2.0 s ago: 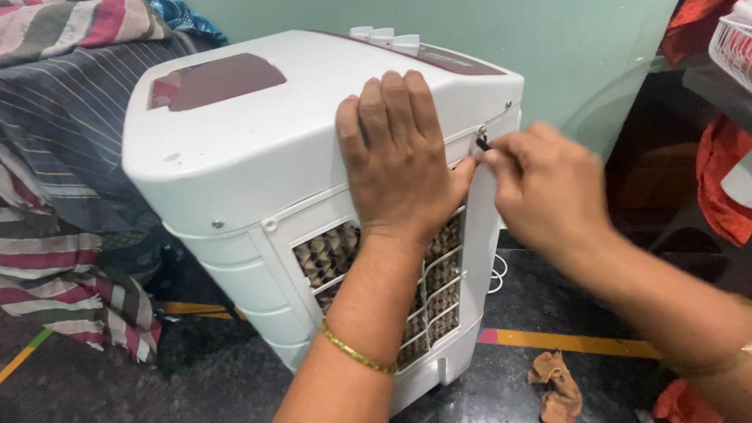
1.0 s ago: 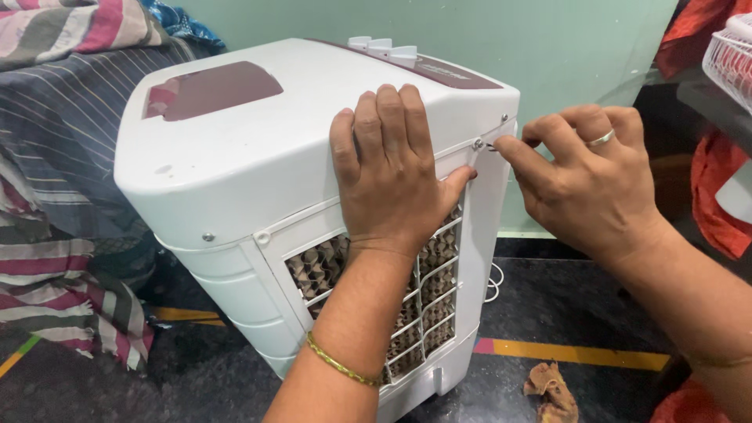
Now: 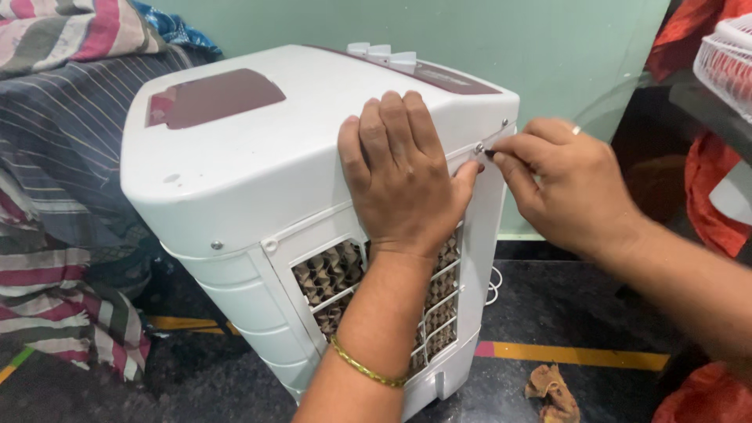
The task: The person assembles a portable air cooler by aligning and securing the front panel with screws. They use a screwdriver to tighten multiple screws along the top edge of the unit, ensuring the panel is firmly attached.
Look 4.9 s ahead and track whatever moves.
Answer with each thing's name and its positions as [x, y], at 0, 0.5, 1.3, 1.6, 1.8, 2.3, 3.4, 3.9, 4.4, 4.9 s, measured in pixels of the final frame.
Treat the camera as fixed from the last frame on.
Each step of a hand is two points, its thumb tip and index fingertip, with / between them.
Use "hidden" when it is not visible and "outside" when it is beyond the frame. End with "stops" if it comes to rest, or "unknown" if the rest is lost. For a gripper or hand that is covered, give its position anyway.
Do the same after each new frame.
small black screwdriver: [491, 154] [472, 165] [495, 158] [497, 156] [496, 155] [493, 156] [505, 168] [502, 157] [497, 158] [480, 161]
right hand: [500, 160]/[498, 149] [494, 152]/[478, 149] [515, 160]/[502, 149] [519, 161]/[510, 151] [521, 158]/[511, 148] [518, 159]/[510, 146] [509, 175]/[510, 167] [519, 170]/[520, 157] [516, 166]/[516, 155] [510, 143]/[499, 145]

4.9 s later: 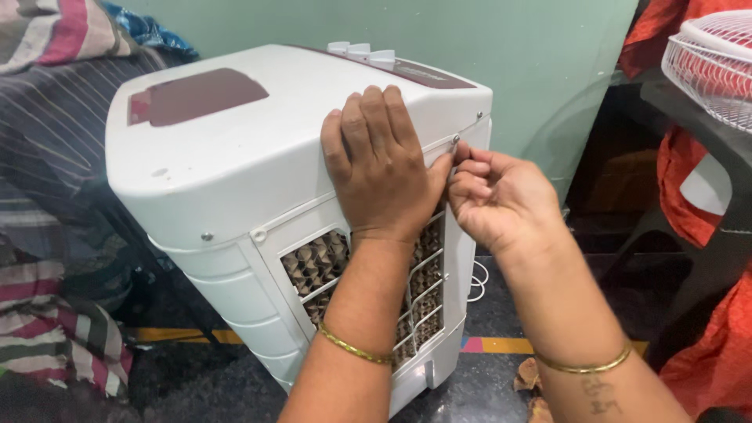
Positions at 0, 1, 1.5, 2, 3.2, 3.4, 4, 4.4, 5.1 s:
small black screwdriver: [455, 150] [468, 141] [463, 146] [455, 149] [461, 143] [452, 151] [474, 145] [463, 149] [469, 144]
left hand: [450, 142]/[382, 86] [454, 151]/[385, 85] [450, 151]/[383, 88] [445, 146]/[380, 84] [440, 156]/[382, 84] [437, 155]/[384, 82] [447, 163]/[382, 85] stops
right hand: [482, 131]/[472, 134] [481, 145]/[486, 139] [480, 147]/[480, 139] [479, 129]/[467, 133] [474, 140]/[476, 142] [472, 138]/[460, 142] [483, 152]/[484, 146] [472, 156]/[477, 147] [477, 146]/[477, 137]

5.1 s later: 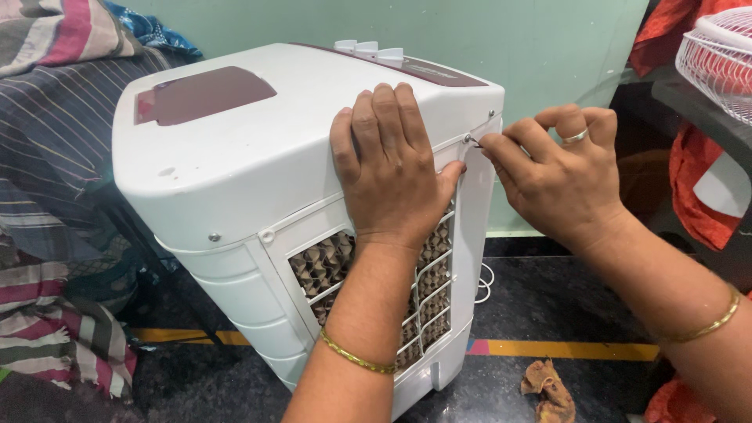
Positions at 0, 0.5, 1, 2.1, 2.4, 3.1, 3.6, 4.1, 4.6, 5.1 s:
small black screwdriver: [478, 143] [477, 143] [473, 138] outside outside outside [515, 314] [384, 268] [371, 269] [362, 276]
small silver screw: [468, 137] [470, 140] [475, 123] hidden hidden hidden [501, 123] stops
small silver screw: hidden hidden hidden hidden hidden outside [475, 301] [320, 233] [307, 235] [284, 244]
left hand: [456, 160]/[396, 85] [455, 157]/[399, 88] [454, 149]/[398, 71] outside outside [735, 266]/[716, 249] [438, 310]/[389, 269] [261, 219]/[255, 153] [258, 217]/[254, 153] [244, 218]/[233, 158]
right hand: [486, 146]/[487, 137] [488, 150]/[487, 138] [490, 132]/[486, 131] outside outside outside [479, 312]/[476, 299] [329, 242]/[336, 222] [315, 243]/[322, 226] [298, 238]/[297, 229]

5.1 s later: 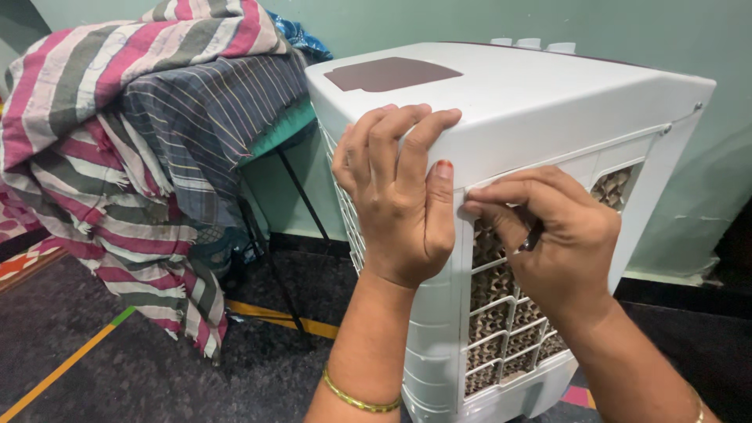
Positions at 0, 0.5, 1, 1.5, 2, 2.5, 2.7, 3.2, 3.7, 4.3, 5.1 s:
small black screwdriver: [531, 235] [544, 209] [514, 193] [506, 178] [522, 183] [517, 180] [514, 178] [508, 175] [474, 181] [462, 178] [470, 179]
small silver screw: [465, 197] [471, 186] [456, 183] [455, 177] [464, 179] [455, 176] [455, 176] [455, 176] [463, 175] [454, 173] [460, 173]
left hand: [445, 168]/[452, 118] [449, 167]/[450, 116] [453, 153]/[435, 114] [451, 152]/[437, 111] [449, 202]/[450, 105] [480, 190]/[436, 104] [471, 177]/[433, 103] [477, 188]/[428, 103] [464, 179]/[447, 173] [459, 181]/[447, 174] [465, 179]/[453, 173]
right hand: [476, 196]/[479, 187] [481, 188]/[489, 182] [460, 193]/[474, 180] [463, 184]/[475, 172] [469, 183]/[483, 165] [523, 192]/[513, 204] [499, 201]/[498, 193] [510, 195]/[490, 169] [486, 189]/[476, 176] [475, 194]/[476, 178] [480, 188]/[478, 174]

